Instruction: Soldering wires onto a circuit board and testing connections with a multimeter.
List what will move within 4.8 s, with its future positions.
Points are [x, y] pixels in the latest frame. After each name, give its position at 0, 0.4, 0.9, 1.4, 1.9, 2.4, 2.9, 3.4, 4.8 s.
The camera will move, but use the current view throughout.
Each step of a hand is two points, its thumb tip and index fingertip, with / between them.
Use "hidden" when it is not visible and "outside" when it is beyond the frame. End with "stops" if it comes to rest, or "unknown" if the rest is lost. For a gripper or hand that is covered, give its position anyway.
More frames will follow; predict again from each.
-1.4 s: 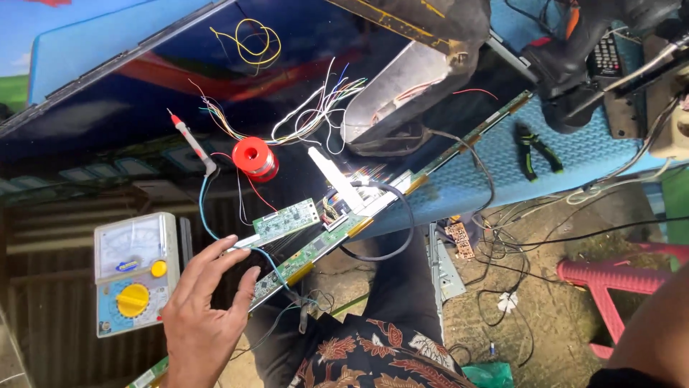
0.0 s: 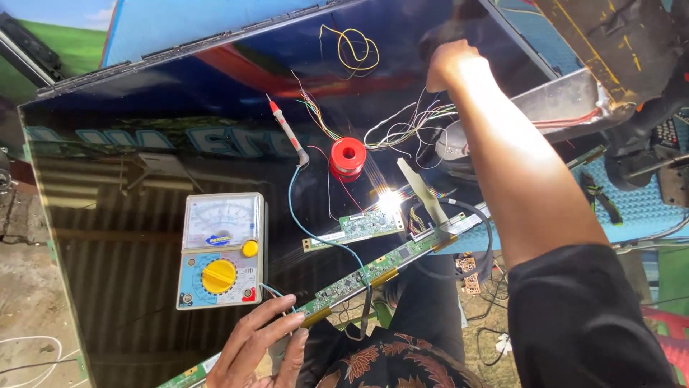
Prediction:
thin white wire: [421, 140] [421, 140] [393, 133] [397, 128] [404, 146] [397, 156] [424, 159] [451, 171] [555, 306]
left hand: [303, 333]/[300, 312] [298, 326]/[296, 310] [312, 333]/[312, 317] [335, 346]/[336, 331] [357, 353]/[358, 338] [373, 338]/[373, 325] [406, 327]/[403, 305] [426, 167]/[429, 170] [458, 387]/outside
right hand: [439, 86]/[447, 74] [431, 81]/[450, 56] [416, 142]/[425, 147] [395, 162]/[411, 148] [431, 154]/[434, 168] [399, 176]/[397, 177] [419, 172]/[418, 170] [477, 179]/[472, 169] [664, 307]/[668, 297]

